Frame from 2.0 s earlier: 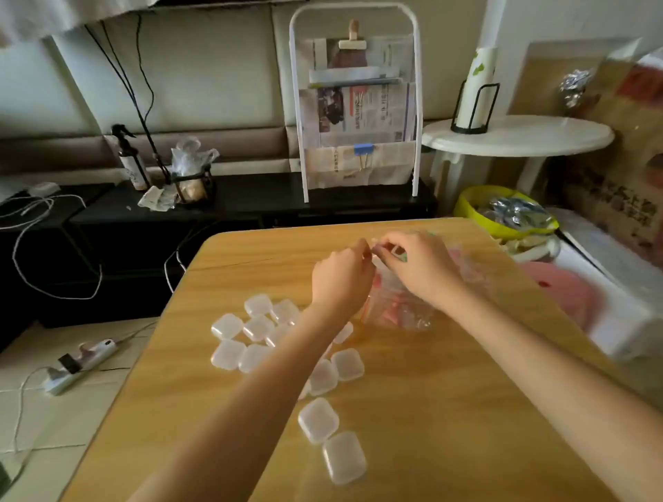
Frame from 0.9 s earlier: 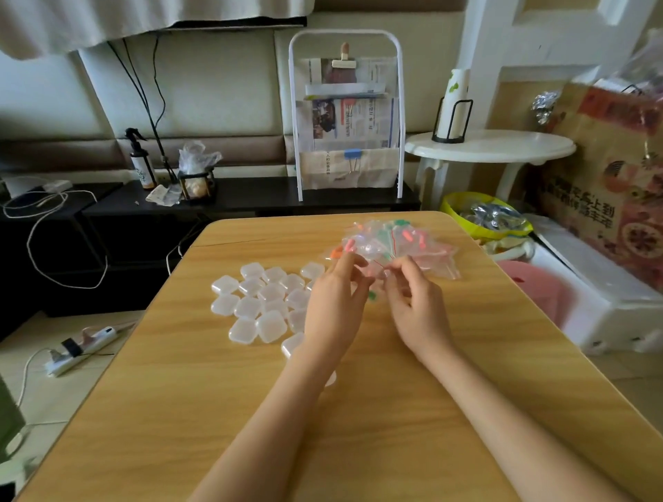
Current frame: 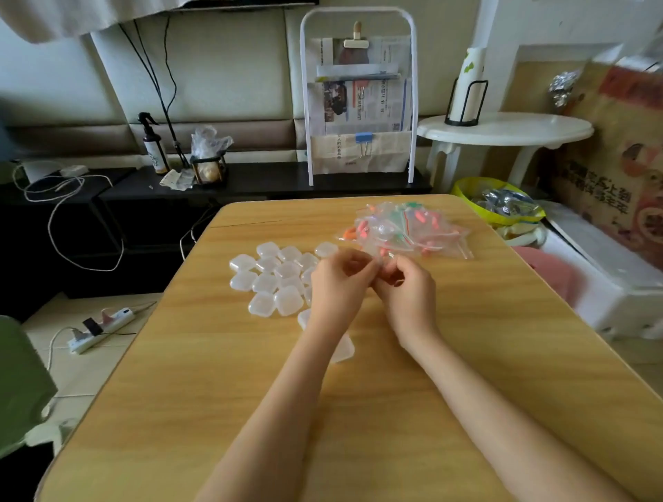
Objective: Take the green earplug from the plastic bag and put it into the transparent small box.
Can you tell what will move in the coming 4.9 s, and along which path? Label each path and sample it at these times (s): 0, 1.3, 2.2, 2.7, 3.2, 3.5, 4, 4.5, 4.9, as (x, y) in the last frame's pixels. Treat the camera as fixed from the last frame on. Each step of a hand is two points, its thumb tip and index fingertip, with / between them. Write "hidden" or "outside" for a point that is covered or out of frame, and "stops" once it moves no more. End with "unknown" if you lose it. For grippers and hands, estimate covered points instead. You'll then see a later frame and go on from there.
small clear zip bag: (377, 273) (377, 268) (381, 270) (382, 273) (392, 266) (383, 268) (384, 268) (386, 274) (387, 275)
pair of green earplugs: hidden hidden (382, 277) (375, 274) (368, 271) (363, 271) (371, 263) (371, 276) (371, 270)
left hand: (379, 260)/(377, 266) (373, 258)/(375, 268) (369, 254)/(361, 270) (367, 249)/(364, 260) (364, 259)/(361, 250) (366, 256)/(354, 254) (364, 247)/(359, 250) (373, 262)/(357, 259) (361, 258)/(351, 256)
right hand: (368, 274)/(381, 284) (368, 272)/(383, 277) (383, 257)/(395, 259) (395, 269)/(375, 270) (398, 268)/(389, 257) (381, 272)/(371, 266) (378, 270)/(371, 247) (373, 271)/(373, 255) (374, 272)/(376, 258)

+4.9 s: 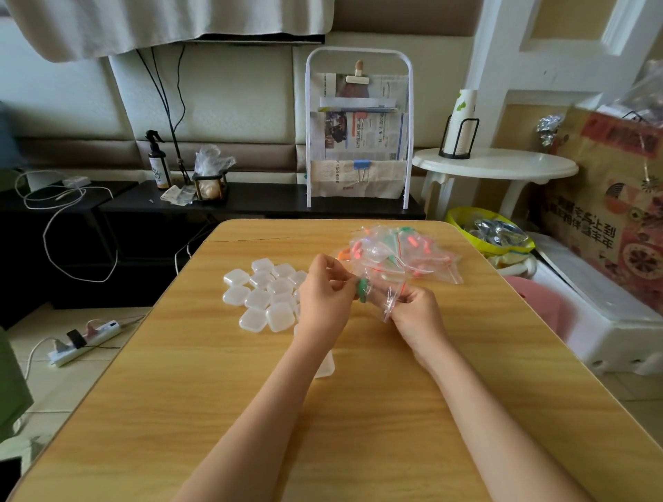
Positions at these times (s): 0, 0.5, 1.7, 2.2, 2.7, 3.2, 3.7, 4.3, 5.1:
small clear zip bag: (378, 294) (379, 292) (363, 288) (366, 282) (357, 275) (307, 268) (260, 229) (260, 241) (260, 241)
pair of green earplugs: (363, 289) (368, 291) (370, 290) (383, 290) (383, 287) (377, 275) (359, 271) (349, 261) (364, 269)
cluster of small transparent boxes: (265, 294) (265, 294) (265, 294) (265, 294) (265, 294) (265, 294) (265, 294) (296, 291) (310, 333)
left hand: (353, 277)/(343, 274) (362, 278)/(355, 271) (329, 277)/(334, 270) (356, 284)/(355, 276) (330, 271)/(336, 266) (276, 268)/(277, 257) (251, 227)/(245, 222) (302, 260)/(303, 251) (314, 290)/(313, 251)
right hand: (365, 291)/(367, 277) (367, 291)/(367, 275) (364, 300)/(364, 286) (378, 299)/(371, 293) (378, 288)/(372, 284) (381, 273)/(376, 270) (358, 273)/(345, 271) (346, 259)/(336, 261) (362, 265)/(351, 269)

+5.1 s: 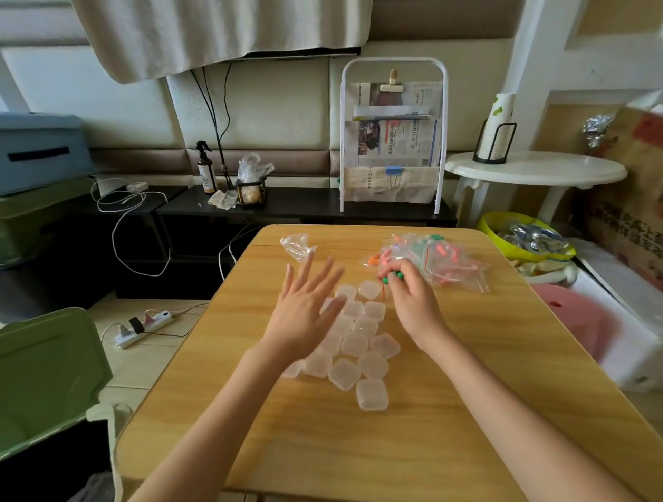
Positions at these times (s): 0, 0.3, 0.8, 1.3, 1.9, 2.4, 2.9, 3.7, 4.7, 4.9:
pair of green earplugs: (393, 277) (443, 325) (439, 349) (435, 379) (431, 368) (426, 370) (437, 344) (401, 353) (390, 361) (383, 355)
small transparent box: (372, 394) (372, 394) (376, 375) (399, 364) (383, 363) (386, 368) (389, 345) (398, 347) (392, 350) (385, 348)
cluster of small transparent boxes: (344, 333) (340, 332) (330, 327) stops
left hand: (348, 296)/(347, 261) (390, 416)/(397, 350) (385, 381)/(383, 354) (393, 381)/(406, 344) (404, 378)/(390, 346) (397, 390)/(404, 344) (390, 356)/(391, 334) (384, 361)/(391, 343) (385, 357)/(392, 342) (377, 353)/(384, 339)
right hand: (391, 274)/(381, 277) (432, 323)/(422, 332) (419, 334)/(404, 345) (386, 370)/(406, 356) (391, 346)/(388, 350) (411, 327)/(394, 358) (417, 335)/(425, 325) (386, 355)/(379, 340) (390, 356)/(382, 344) (395, 353)/(377, 335)

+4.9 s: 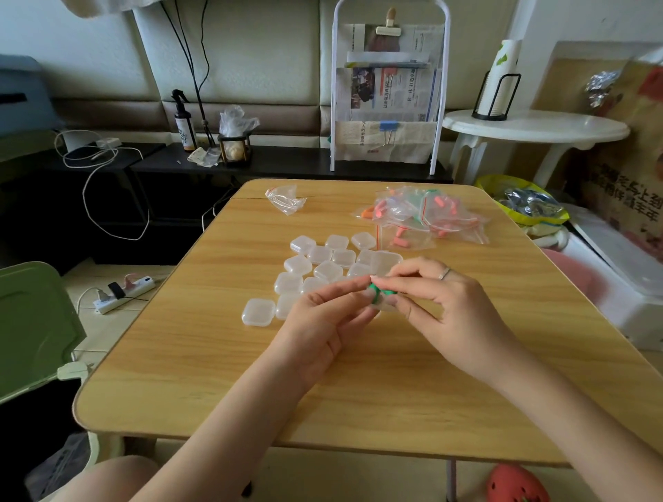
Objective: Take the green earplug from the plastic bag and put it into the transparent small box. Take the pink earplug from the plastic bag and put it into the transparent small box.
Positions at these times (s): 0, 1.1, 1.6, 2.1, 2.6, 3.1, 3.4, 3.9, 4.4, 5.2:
pair of green earplugs: (380, 293) (391, 295) (473, 266) (478, 265) stops
small transparent box: (382, 288) (391, 295) (473, 266) (478, 265) stops
small clear zip bag: hidden hidden hidden hidden (414, 211) (406, 205) (400, 190) (361, 280) (364, 284) (372, 296)
green earplug: hidden hidden hidden hidden hidden (414, 221) (401, 204) hidden hidden (372, 301)
green earplug: hidden hidden hidden hidden hidden (408, 219) (393, 201) hidden hidden hidden
left hand: (372, 296)/(380, 281) (386, 307)/(377, 296) (352, 310)/(362, 296) (355, 303)/(364, 287) (368, 307)/(361, 306) (368, 287)/(367, 278) (368, 284)/(369, 272) (357, 262)/(359, 273) (371, 276)/(363, 292) (362, 277)/(346, 307)
right hand: (392, 296)/(373, 276) (384, 303)/(379, 287) (481, 271)/(472, 264) (431, 249)/(413, 229) (410, 219)/(410, 224) (416, 201)/(415, 199) (436, 183)/(428, 186) (348, 281)/(362, 286) (343, 303)/(366, 288) (378, 280)/(387, 295)

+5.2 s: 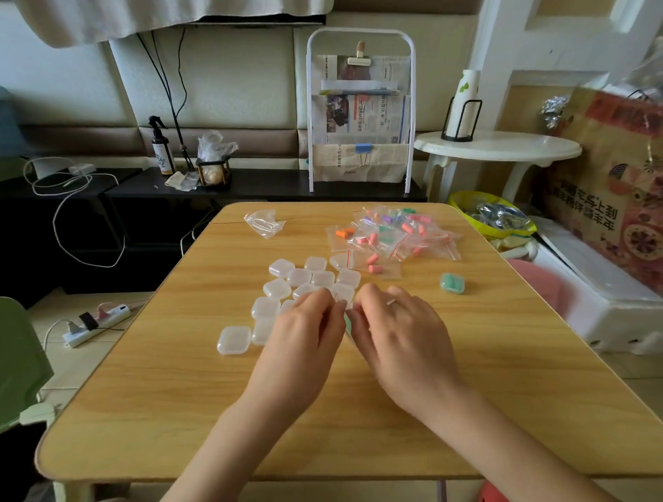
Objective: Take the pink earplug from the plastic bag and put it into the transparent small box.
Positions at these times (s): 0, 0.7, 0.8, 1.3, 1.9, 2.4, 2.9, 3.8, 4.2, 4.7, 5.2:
small clear zip bag: (348, 319) (349, 321) (351, 321) (356, 291) (358, 301) (332, 291) (337, 269) (360, 299) (354, 305) (278, 185) (297, 242)
green earplug: (348, 324) (349, 332) (349, 333) (342, 298) (356, 307) (377, 294) (337, 325) hidden hidden hidden hidden
green earplug: hidden hidden hidden (337, 297) (346, 303) (368, 290) (325, 317) hidden hidden hidden hidden
left hand: (337, 300)/(323, 331) (339, 305)/(319, 337) (342, 307)/(322, 338) (355, 289)/(341, 328) (342, 305)/(332, 313) (302, 288)/(307, 295) (332, 303)/(362, 302) (374, 313)/(355, 270) (357, 306)/(349, 299) (276, 284)/(264, 273) (279, 285)/(293, 284)
right hand: (353, 303)/(362, 317) (360, 313)/(351, 310) (356, 319)/(348, 327) (359, 313)/(344, 303) (347, 319)/(337, 285) (368, 302)/(367, 283) (329, 330)/(324, 295) (374, 303)/(383, 296) (359, 311)/(368, 310) (282, 204)/(292, 210) (319, 256)/(311, 238)

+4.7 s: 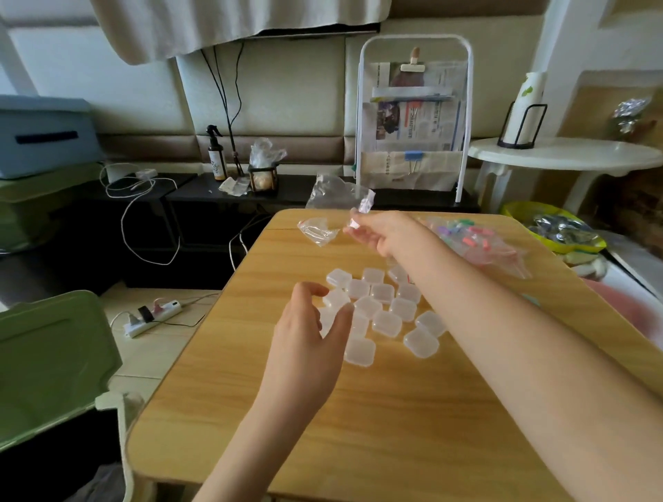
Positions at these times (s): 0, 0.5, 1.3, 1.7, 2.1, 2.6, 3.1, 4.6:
small clear zip bag: (340, 195) (355, 253) stops
green earplug: hidden hidden hidden hidden (467, 346) (458, 360) hidden (423, 347)
green earplug: hidden hidden hidden hidden (382, 366) (366, 346) hidden hidden
small transparent box: (421, 343) (421, 343) (421, 343) (416, 336) (413, 324) (415, 330) (416, 320) (408, 353)
left hand: (346, 298)/(333, 286) (346, 299)/(359, 298) (408, 341)/(401, 314) (406, 339)/(403, 328) (412, 316)/(413, 344) (425, 347)/(407, 315) (425, 323)/(414, 317) (404, 334)/(412, 361)
right hand: (344, 214)/(352, 220) (382, 269)/(375, 251) (444, 313)/(452, 344) (404, 344)/(421, 318) (414, 338)/(408, 297) (426, 314)/(433, 360) (435, 321)/(432, 357) (423, 345)/(423, 339)

